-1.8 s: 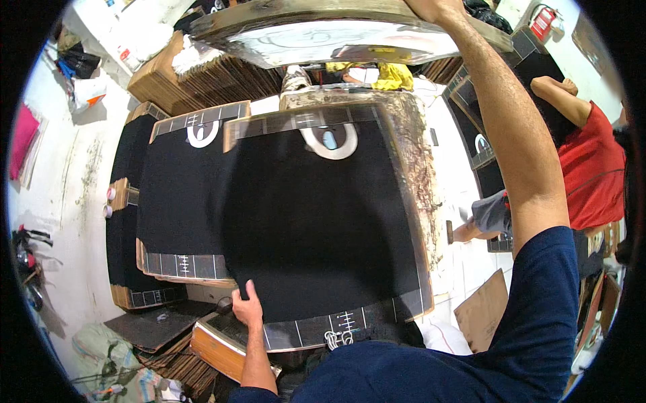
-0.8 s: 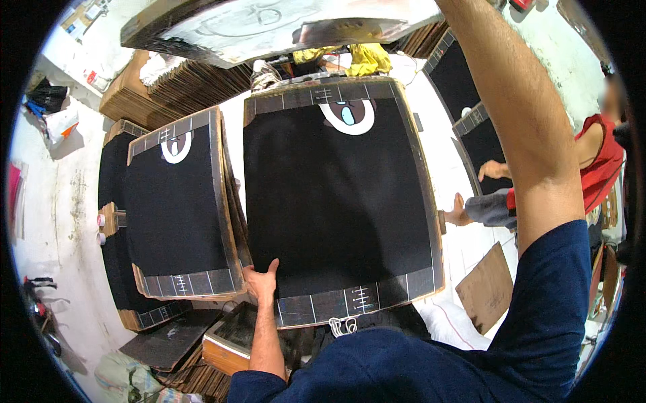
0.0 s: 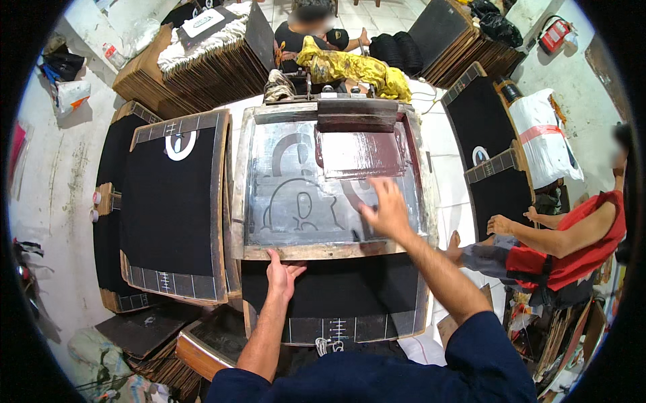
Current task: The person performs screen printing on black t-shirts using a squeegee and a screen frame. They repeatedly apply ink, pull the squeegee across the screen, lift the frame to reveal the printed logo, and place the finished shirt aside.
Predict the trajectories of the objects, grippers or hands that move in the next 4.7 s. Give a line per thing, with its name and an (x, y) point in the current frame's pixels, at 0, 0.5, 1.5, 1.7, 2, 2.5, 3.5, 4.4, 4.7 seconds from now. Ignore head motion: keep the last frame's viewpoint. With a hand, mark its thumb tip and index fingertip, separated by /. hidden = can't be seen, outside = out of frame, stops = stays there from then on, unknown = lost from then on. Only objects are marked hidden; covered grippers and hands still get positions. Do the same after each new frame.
wooden screen printing frame: (331, 179) (332, 184) (330, 187) (332, 186) (334, 182) (332, 183) (296, 117) (343, 32) (334, 29)
ink-stained squeegee: (356, 116) (355, 118) (362, 136) (368, 175) (368, 169) (366, 152) (339, 73) stops
board with black t-shirt: (174, 207) (174, 207) (174, 207) (174, 207) (174, 207) (174, 207) (174, 207) (177, 200) (239, 214)
left hand: (265, 244)/(286, 248) (307, 268)/(300, 248) (304, 269)/(301, 251) (304, 268)/(301, 249) (305, 264)/(301, 245) (305, 263)/(302, 246) (197, 205)/(178, 194) (253, 262)/(255, 235) (359, 288)/(365, 266)
right hand: (363, 206)/(370, 179) (356, 126)/(360, 114) (363, 136)/(361, 126) (371, 177)/(367, 167) (371, 169)/(367, 161) (365, 155)/(363, 140) (402, 74)/(414, 66) outside outside

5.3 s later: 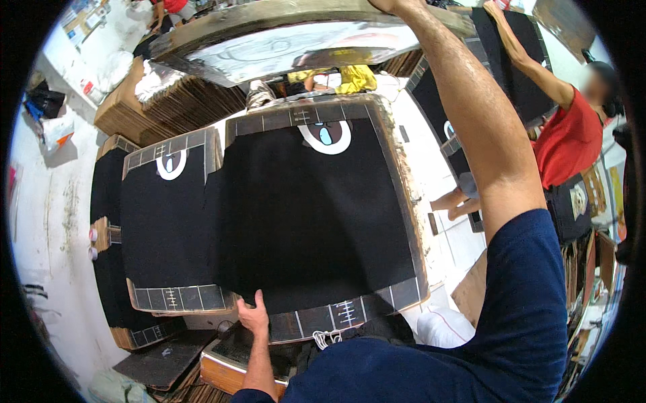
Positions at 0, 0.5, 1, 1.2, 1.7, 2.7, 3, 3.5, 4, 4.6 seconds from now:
wooden screen printing frame: (308, 45) (305, 39) (301, 41) (325, 75) (327, 171) (324, 174) (322, 173) (323, 170) stops
ink-stained squeegee: (325, 61) (325, 61) (325, 61) (325, 61) (325, 61) (348, 120) (339, 102) (353, 140) (352, 138) (336, 99)
board with black t-shirt: (318, 217) (335, 215) (335, 211) (353, 262) stops
left hand: (259, 291)/(244, 299) (281, 290)/(258, 293) (278, 281)/(253, 288) (305, 194)/(281, 180) (299, 231)/(319, 235) (345, 243)/(338, 227) (345, 245)/(338, 228) (347, 239)/(339, 222) (349, 238)/(341, 219) (349, 235)/(341, 218)
right hand: outside outside outside (363, 24)/(369, 27) (354, 154)/(359, 131) (354, 145)/(348, 137) (341, 113)/(338, 103) (359, 153)/(354, 147) (357, 148)/(353, 136) (357, 125)/(359, 105)

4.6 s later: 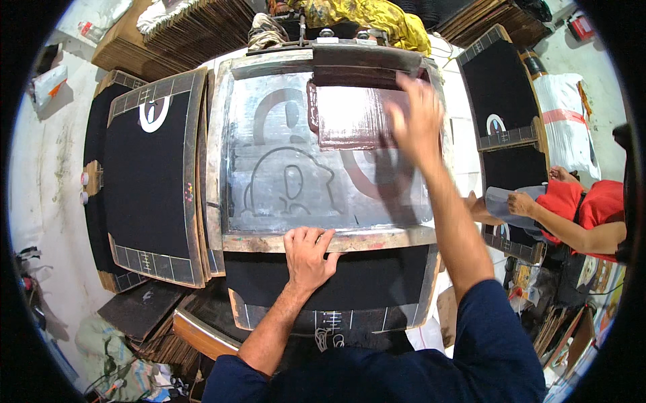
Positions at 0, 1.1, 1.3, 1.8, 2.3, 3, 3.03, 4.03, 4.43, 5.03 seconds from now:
wooden screen printing frame: (326, 151) outside outside outside outside outside outside outside outside (331, 151)
board with black t-shirt: (153, 181) (153, 181) (149, 189) (144, 184) (180, 204) (272, 221) (277, 219) (333, 211) (335, 201) (332, 282)
left hand: (337, 253)/(332, 231) (207, 271)/(197, 256) (202, 270)/(200, 253) (202, 253)/(198, 220) (298, 267)/(299, 238) (198, 289)/(198, 298) (202, 288)/(200, 296) (249, 273)/(221, 269) (252, 263)/(224, 258) (258, 231)/(279, 233)

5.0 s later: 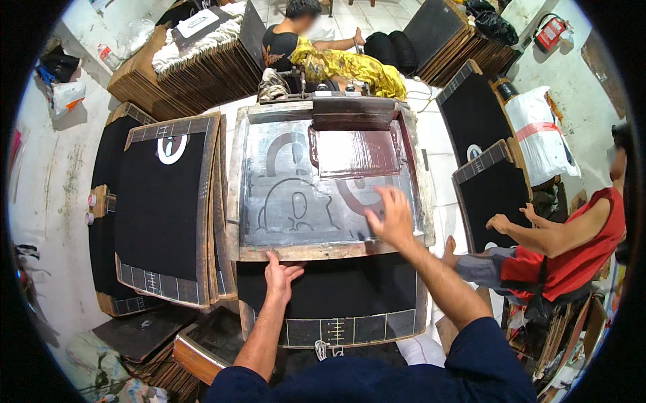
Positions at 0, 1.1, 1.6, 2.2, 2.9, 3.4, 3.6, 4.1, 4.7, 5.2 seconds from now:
wooden screen printing frame: (328, 181) (327, 186) (321, 188) (321, 187) (324, 183) (327, 184) (328, 185) (329, 163) (301, 53) (312, 43)
ink-stained squeegee: (353, 111) (362, 149) (354, 119) (355, 125) (362, 159) (354, 129) (350, 111) (355, 90) stops
board with black t-shirt: (164, 210) (164, 210) (164, 210) (164, 210) (164, 210) (164, 210) (164, 210) (164, 210) (164, 210) (166, 196)
left hand: (269, 247)/(285, 253) (301, 270)/(298, 250) (300, 268)/(295, 252) (298, 268)/(294, 253) (300, 265)/(297, 248) (301, 266)/(298, 248) (300, 266)/(296, 249) (288, 241)/(274, 209) (212, 287)/(203, 274) (212, 266)/(217, 241)
right hand: (370, 208)/(378, 185) (367, 150)/(361, 143) (356, 123)/(355, 116) (356, 127)/(355, 116) (364, 162)/(362, 151) (355, 134)/(355, 120) (351, 111)/(352, 93) (379, 200)/(390, 178) outside outside

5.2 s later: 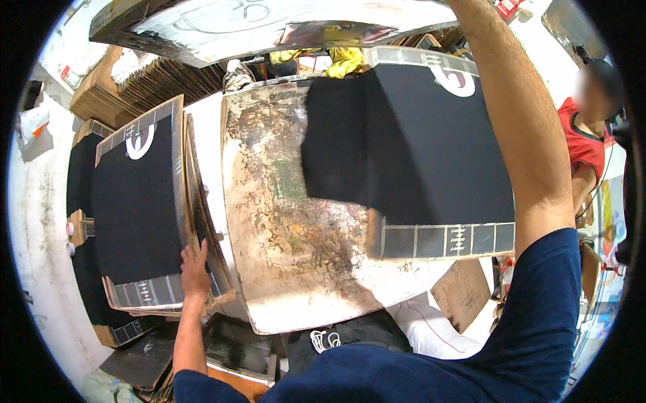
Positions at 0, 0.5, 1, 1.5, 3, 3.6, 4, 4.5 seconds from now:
wooden screen printing frame: (283, 20) (276, 23) (281, 20) (276, 21) (307, 28) (306, 161) (303, 165) (303, 167)
ink-stained squeegee: (330, 59) (330, 59) (330, 59) (330, 59) (330, 59) (330, 59) (323, 88) (329, 102)
board with black t-shirt: (141, 207) (238, 235) (253, 241) (282, 222) (318, 208) (333, 269) stops
left hand: (201, 270)/(201, 243) (365, 273)/(366, 245) (209, 332)/(217, 339) (218, 299)/(209, 307) (248, 263)/(216, 264) (253, 236)/(271, 236) (303, 251)/(294, 233) (299, 254)/(295, 236)
right hand: outside outside outside outside outside (345, 172)/(351, 148) (319, 100)/(320, 83) (334, 121)/(329, 108)

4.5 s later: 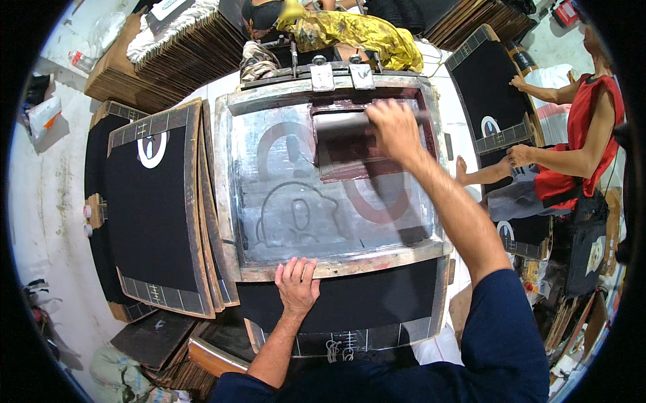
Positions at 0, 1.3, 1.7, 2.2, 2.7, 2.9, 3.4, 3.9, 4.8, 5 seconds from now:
wooden screen printing frame: (331, 179) (327, 181) (330, 179) (331, 181) (337, 184) (337, 183) (315, 143) (293, 18) outside outside
ink-stained squeegee: (368, 125) (362, 101) (377, 174) (375, 146) (357, 88) (363, 92) (363, 92) hidden hidden hidden
board with black t-shirt: (154, 210) (154, 210) (154, 210) (154, 210) (154, 210) (154, 210) (154, 210) (154, 210) (192, 210) (253, 250)
left hand: (316, 276)/(313, 261) (313, 277)/(310, 263) (315, 274)/(310, 260) (314, 278)/(311, 262) (314, 279)/(310, 263) (315, 279)/(311, 262) (187, 270)/(132, 265) (217, 291)/(203, 279) (290, 255)/(291, 231) (378, 312)/(381, 290)
right hand: (373, 131)/(369, 114) (369, 105)/(364, 91) (381, 173)/(376, 166) (377, 151)/(375, 133) (357, 92)/(352, 67) (377, 126)/(385, 99) (511, 120)/(513, 92) unknown

